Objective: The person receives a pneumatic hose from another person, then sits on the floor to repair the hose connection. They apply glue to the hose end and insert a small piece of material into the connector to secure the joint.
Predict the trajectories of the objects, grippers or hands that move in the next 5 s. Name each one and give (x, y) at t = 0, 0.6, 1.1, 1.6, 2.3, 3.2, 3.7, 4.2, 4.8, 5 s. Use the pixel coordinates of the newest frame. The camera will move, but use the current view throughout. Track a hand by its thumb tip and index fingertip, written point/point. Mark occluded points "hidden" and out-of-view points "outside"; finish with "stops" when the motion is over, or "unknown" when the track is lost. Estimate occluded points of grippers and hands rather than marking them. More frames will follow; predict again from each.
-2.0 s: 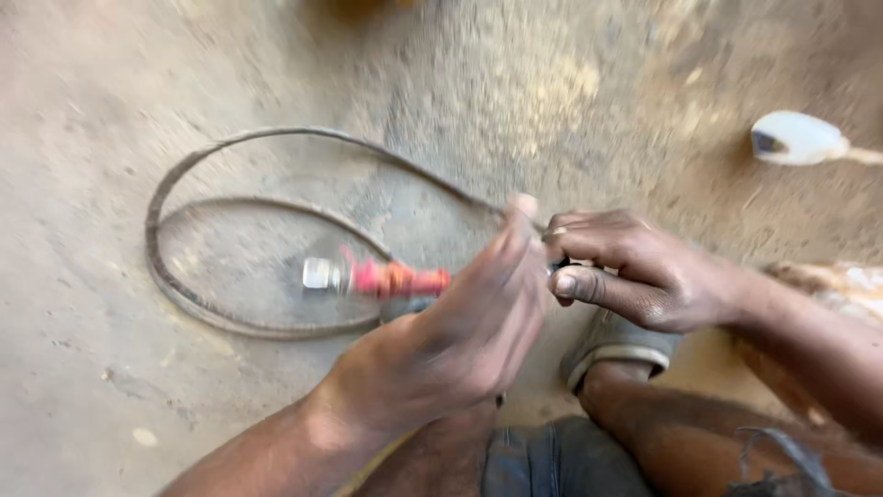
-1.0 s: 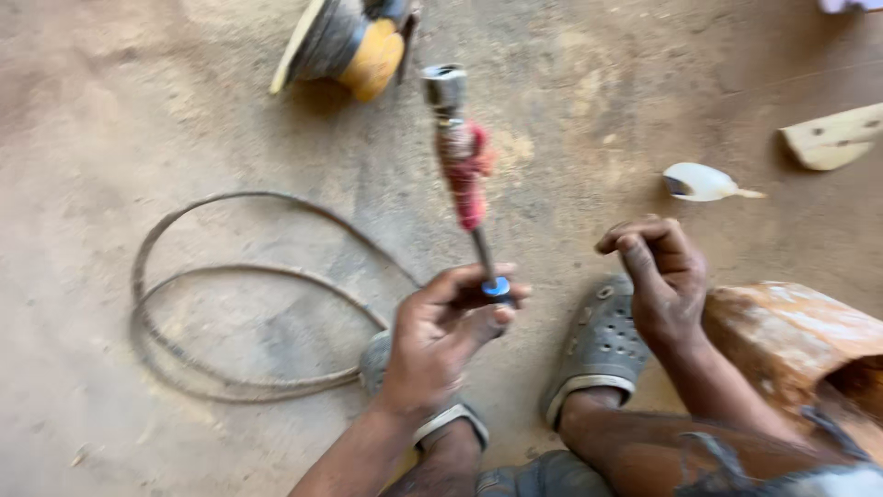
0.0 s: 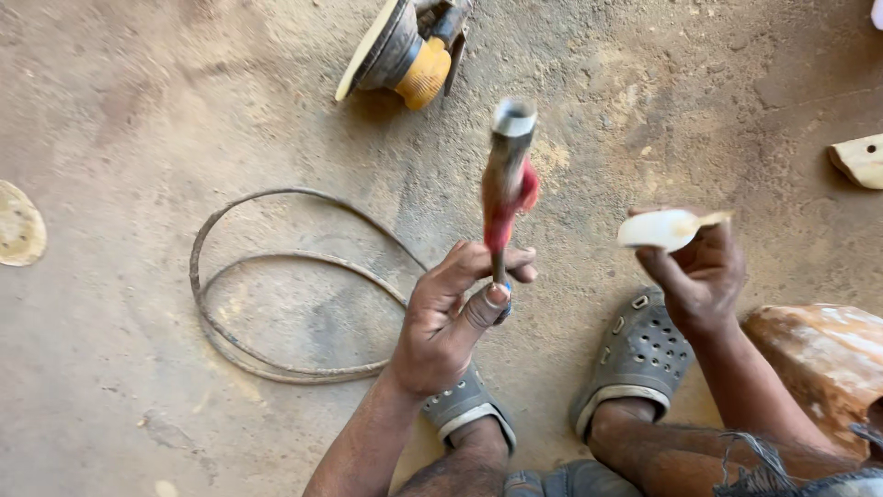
pneumatic hose with red-wrapped metal connector: (506, 191) (381, 307) (437, 343) (452, 377) (477, 382) (482, 391) (488, 386) (490, 394) (477, 416) (469, 411)
small white glue bottle: (662, 229) (618, 318) (645, 315) (665, 320) (666, 321) (674, 285) (689, 304) (689, 285) (633, 273) (636, 274)
left hand: (504, 298)/(519, 272) (439, 313)/(398, 285) (472, 338)/(417, 312) (486, 375)/(442, 341) (509, 393)/(477, 339) (532, 396)/(480, 354) (519, 393)/(479, 346) (543, 406)/(485, 358) (522, 403)/(476, 374) (514, 399)/(468, 372)
right hand: (647, 243)/(666, 211) (627, 337)/(632, 286) (648, 339)/(669, 287) (664, 339)/(685, 288) (662, 339)/(675, 283) (670, 304)/(703, 229) (669, 317)/(710, 256) (681, 303)/(715, 225) (626, 297)/(656, 213) (632, 299)/(662, 215)

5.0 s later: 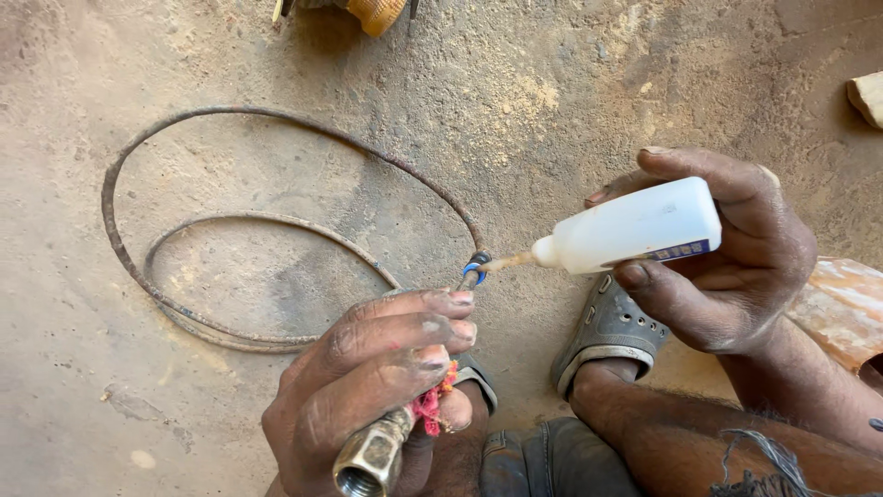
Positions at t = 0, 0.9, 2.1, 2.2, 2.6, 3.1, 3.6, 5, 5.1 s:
pneumatic hose with red-wrapped metal connector: (424, 400) (588, 330) (407, 278) (412, 285) (413, 305) (456, 324) (498, 300) (558, 81) (559, 55)
small white glue bottle: (629, 228) (624, 151) (639, 167) stops
cut-open white plastic jug of sawdust: hidden outside outside outside (857, 51) (808, 29) (780, 44) stops
left hand: (479, 384)/(422, 354) (583, 311)/(575, 290) (408, 273)/(426, 260) (411, 279)/(433, 262) (395, 317)/(415, 277) (455, 325)/(455, 292) (533, 299)/(505, 259) (607, 117)/(527, 79) (613, 93)/(520, 61)
right hand: (622, 256)/(664, 156) (602, 155)/(636, 124) (878, 20)/outside (869, 37)/outside (837, 104)/(813, 59) (689, 96)/(699, 94) (716, 85)/(729, 78) (575, 201)/(574, 160) (583, 179)/(588, 137)

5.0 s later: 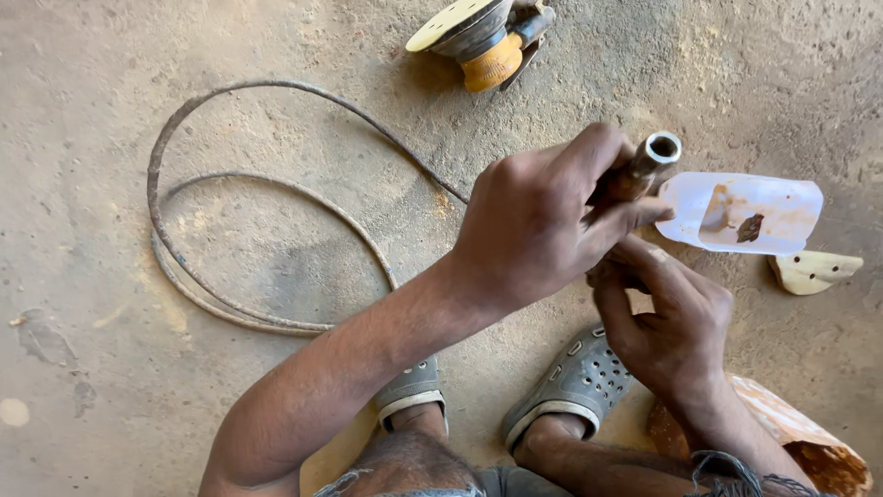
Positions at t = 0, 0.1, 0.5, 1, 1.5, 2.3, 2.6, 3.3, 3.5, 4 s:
pneumatic hose with red-wrapped metal connector: (628, 179) (635, 164) (644, 151) (657, 173) (620, 168) (615, 176) (613, 164) (640, 168) (647, 170) (632, 175)
left hand: (668, 210)/(622, 170) (679, 196)/(625, 158) (685, 182)/(626, 146) (680, 202)/(630, 164) (667, 193)/(611, 157) (664, 189)/(606, 165) (666, 173)/(603, 152) (683, 166)/(627, 144) (688, 168)/(632, 145) (681, 176)/(620, 160)
right hand: (602, 268)/(612, 237) (611, 254)/(627, 224) (588, 240)/(635, 212) (584, 251)/(593, 231) (530, 263)/(577, 201) (680, 218)/(694, 200) (678, 208)/(690, 200) (584, 198)/(599, 188) (584, 198)/(605, 180) (564, 218)/(585, 192)

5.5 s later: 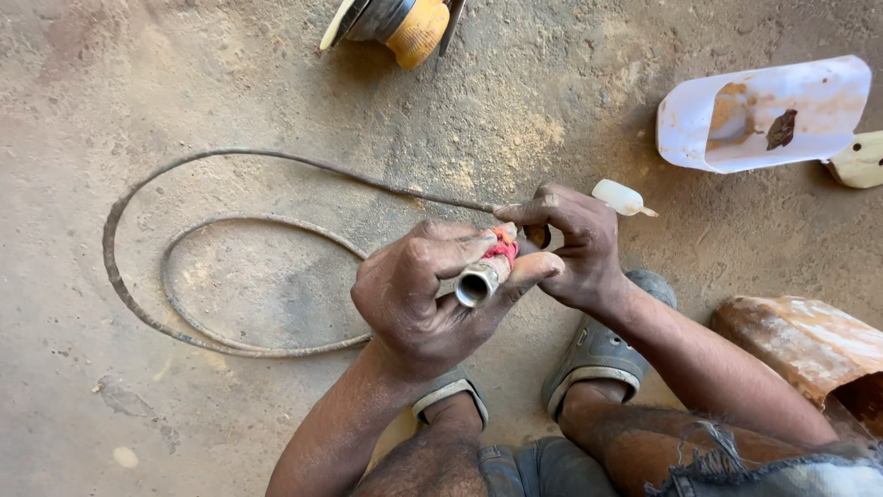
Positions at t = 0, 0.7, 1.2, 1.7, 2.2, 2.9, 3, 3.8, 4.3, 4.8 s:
pneumatic hose with red-wrapped metal connector: (498, 250) (475, 260) (462, 249) (475, 266) (488, 263) (507, 271) (507, 270) (481, 263) (425, 281) (415, 280)
left hand: (561, 281)/(479, 247) (498, 310)/(466, 242) (483, 282)/(453, 229) (529, 297)/(456, 255) (544, 290)/(470, 250) (558, 304)/(488, 258) (560, 301)/(490, 257) (532, 285)/(459, 252) (463, 289)/(393, 269) (461, 286)/(379, 266)
right hand: (501, 241)/(503, 206) (505, 301)/(490, 268) (478, 318)/(466, 257) (490, 253)/(487, 223) (508, 267)/(487, 228) (520, 238)/(495, 236) (518, 241)/(494, 241) (489, 251)/(494, 220) (585, 253)/(598, 254) (751, 213)/(749, 211)

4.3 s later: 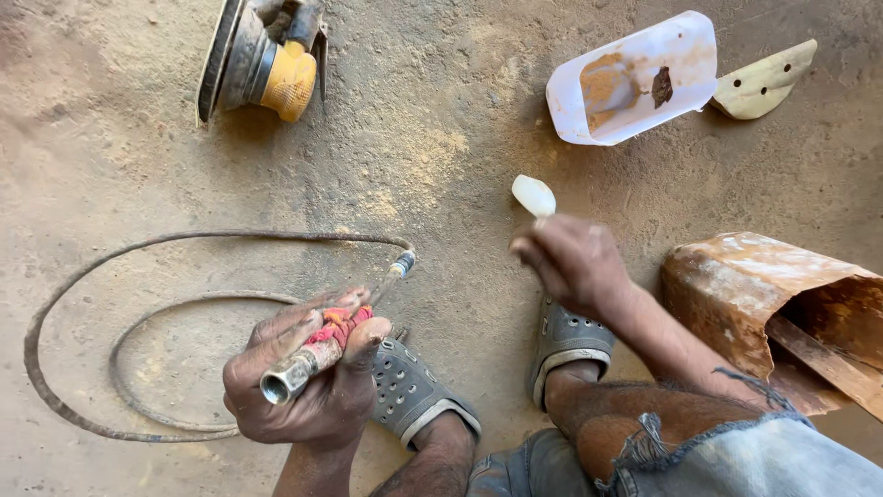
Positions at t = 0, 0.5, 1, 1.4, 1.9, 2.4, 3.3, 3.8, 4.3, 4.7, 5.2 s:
pneumatic hose with red-wrapped metal connector: (335, 331) (319, 336) (349, 328) (339, 334) (336, 315) (350, 326) (405, 254) (447, 258) (443, 258) (408, 275) (460, 240)
cut-open white plastic jug of sawdust: (633, 80) (633, 80) (633, 80) (626, 89) (611, 102) (606, 101) (584, 100) stops
left hand: (376, 329)/(301, 328) (367, 330)/(280, 333) (394, 331)/(318, 326) (374, 329)/(329, 330) (364, 323)/(304, 326) (393, 331)/(327, 316) (426, 278)/(362, 262) (462, 282)/(424, 255) (448, 301)/(407, 270) (455, 281)/(398, 264) (452, 287)/(420, 257)
right hand: (515, 247)/(528, 245) (649, 171)/(646, 171) (690, 127)/(690, 131) (591, 123)/(593, 117) (574, 145)/(576, 148) (588, 120)/(597, 125) (436, 268)/(440, 240) (458, 297)/(436, 279) (471, 234)/(455, 232) (491, 265)/(475, 241) (476, 303)/(460, 275)

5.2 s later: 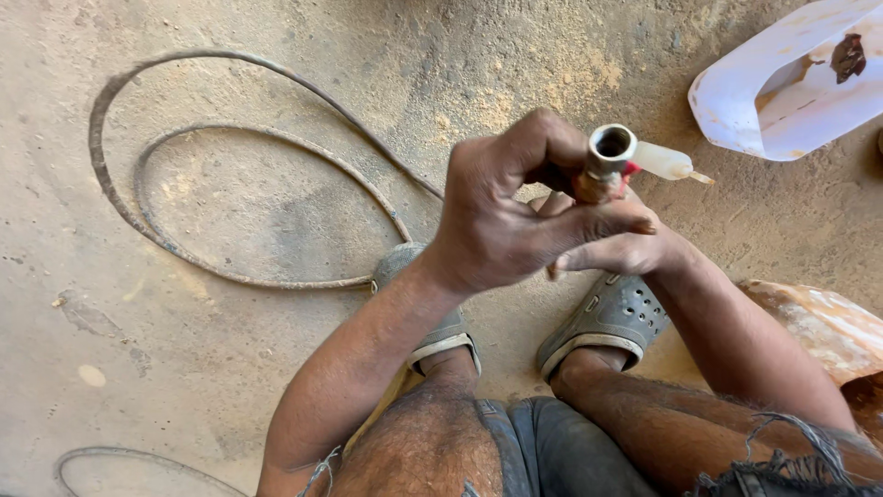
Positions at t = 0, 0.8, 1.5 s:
pneumatic hose with red-wrapped metal connector: (602, 179) (617, 193) (580, 218)
left hand: (631, 220)/(600, 173) (648, 236)/(612, 179) (643, 246)/(597, 195)
right hand: (557, 255)/(547, 221) (572, 263)/(557, 214) (609, 241)/(563, 224)

